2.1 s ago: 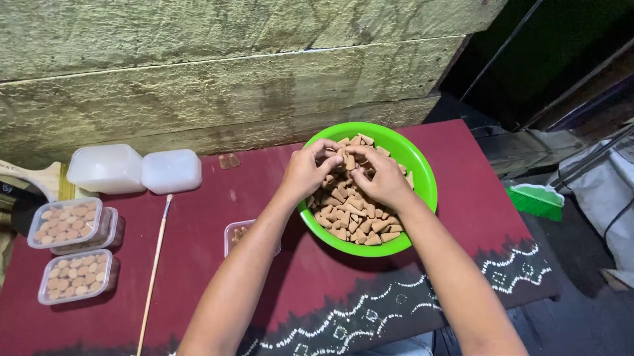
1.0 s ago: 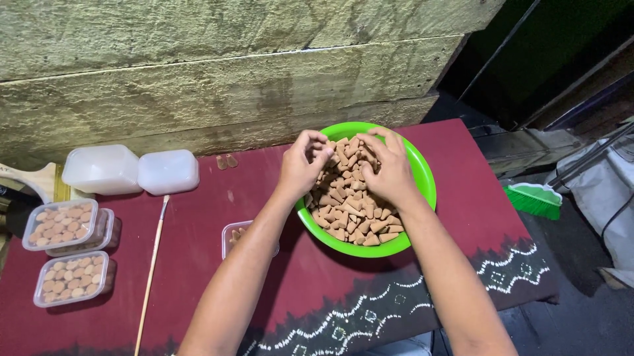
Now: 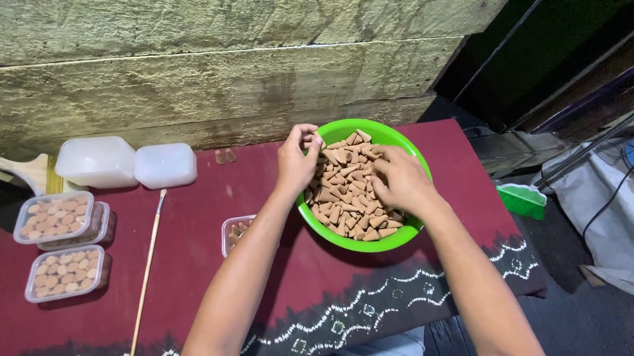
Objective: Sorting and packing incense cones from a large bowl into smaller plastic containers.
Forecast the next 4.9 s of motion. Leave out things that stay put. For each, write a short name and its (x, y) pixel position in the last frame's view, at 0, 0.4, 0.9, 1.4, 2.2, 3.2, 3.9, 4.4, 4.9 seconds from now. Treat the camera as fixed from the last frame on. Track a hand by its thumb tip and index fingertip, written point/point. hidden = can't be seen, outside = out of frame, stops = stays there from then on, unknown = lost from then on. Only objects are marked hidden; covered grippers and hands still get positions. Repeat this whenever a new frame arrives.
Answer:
left hand: (317, 140)/(315, 129) (319, 141)/(317, 130) (321, 140)/(320, 129) (321, 142)/(319, 130) (319, 141)/(317, 130) (311, 137)/(310, 128) (315, 138)/(313, 129) (316, 140)/(314, 130) (329, 149)/(332, 136)
right hand: (372, 182)/(376, 176) (361, 156)/(358, 144) (372, 150)/(366, 137) (352, 168)/(336, 152) (332, 182)/(323, 162) (362, 169)/(360, 159) (329, 191)/(330, 182) (321, 191)/(330, 185) (357, 152)/(363, 144)

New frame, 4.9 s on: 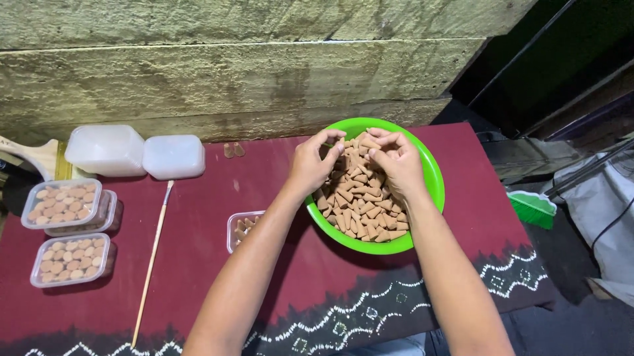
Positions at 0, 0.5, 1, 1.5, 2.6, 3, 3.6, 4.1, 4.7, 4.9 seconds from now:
brown incense cone: (342, 141) (350, 148) (350, 153) (349, 151) (283, 182) (223, 216) (247, 227) (265, 236) stops
brown incense cone: (371, 144) (359, 155) (357, 155) (356, 157) hidden hidden hidden hidden hidden hidden
left hand: (341, 147)/(344, 134) (349, 151)/(355, 136) (348, 152)/(356, 137) (347, 154)/(351, 137) (286, 188)/(289, 178) (225, 216)/(227, 207) (246, 226)/(250, 221) (265, 244)/(268, 236) stops
right hand: (369, 152)/(376, 144) (361, 155)/(364, 132) (359, 156)/(355, 137) (355, 159)/(352, 140) (358, 151)/(366, 140) (364, 154)/(372, 146) (365, 151)/(376, 151) stops

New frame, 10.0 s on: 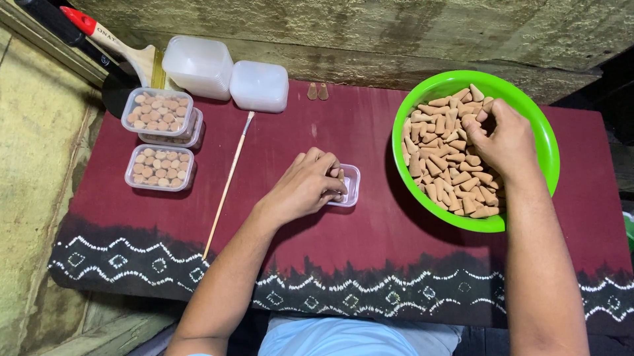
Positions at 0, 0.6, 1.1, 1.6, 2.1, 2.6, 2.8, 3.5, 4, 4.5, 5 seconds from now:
green plastic bowl of incense cones: (475, 150) (475, 150) (475, 150) (462, 149) (462, 152) (468, 156) stops
left hand: (337, 200)/(343, 192) (337, 187)/(337, 184) (448, 135)/(470, 101) (428, 92)/(430, 84) (422, 79)/(413, 84) stops
right hand: (471, 122)/(483, 123) (470, 123)/(485, 124) (475, 120)/(487, 109) (527, 117)/(531, 112) (521, 119)/(529, 100) (460, 151)/(473, 121) (429, 164)/(445, 124) (454, 142)/(451, 128) (437, 158)/(439, 131) (461, 163)/(459, 147) (488, 147)/(501, 124)

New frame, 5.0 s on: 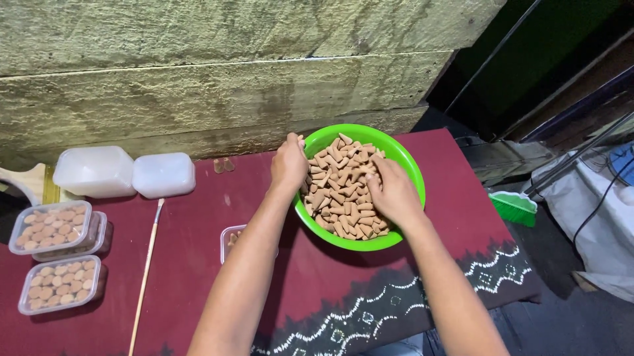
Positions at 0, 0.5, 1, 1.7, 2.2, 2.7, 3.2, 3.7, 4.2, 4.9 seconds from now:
brown incense cone: (300, 137) (300, 138) (303, 139) (303, 137) (298, 134) (286, 128) (312, 136) (318, 141) (316, 142) (321, 144)
left hand: (302, 143)/(300, 148) (301, 142)/(299, 146) (303, 143)/(302, 143) (305, 143)/(302, 141) (300, 138)/(299, 134) (285, 130)/(283, 129) (310, 138)/(316, 141) (314, 145)/(320, 147) (312, 143)/(319, 146) (318, 147)/(321, 150)
right hand: (369, 179)/(372, 159) (335, 172)/(332, 163) (363, 151)/(355, 140) (360, 154)/(356, 137) (351, 161)/(346, 146) (355, 163)/(346, 142) (375, 152)/(378, 132) (363, 197)/(374, 174) (325, 199)/(316, 180) (382, 173)/(381, 171)

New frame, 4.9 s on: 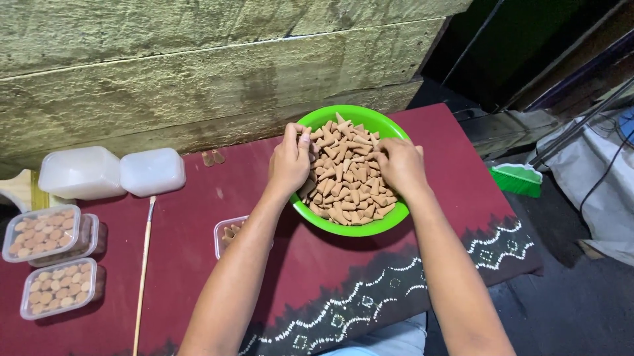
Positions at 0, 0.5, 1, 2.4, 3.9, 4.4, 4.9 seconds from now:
left hand: (305, 133)/(309, 136) (307, 135)/(310, 136) (308, 136)/(310, 137) (306, 136)/(308, 135) (306, 133)/(309, 134) (307, 136)/(311, 132) (315, 141)/(317, 138)
right hand: (376, 155)/(375, 153) (379, 149)/(374, 145) (381, 161)/(374, 148) (352, 139)/(345, 135) (348, 151)/(345, 117) (329, 136)/(326, 126) (336, 146)/(330, 118)

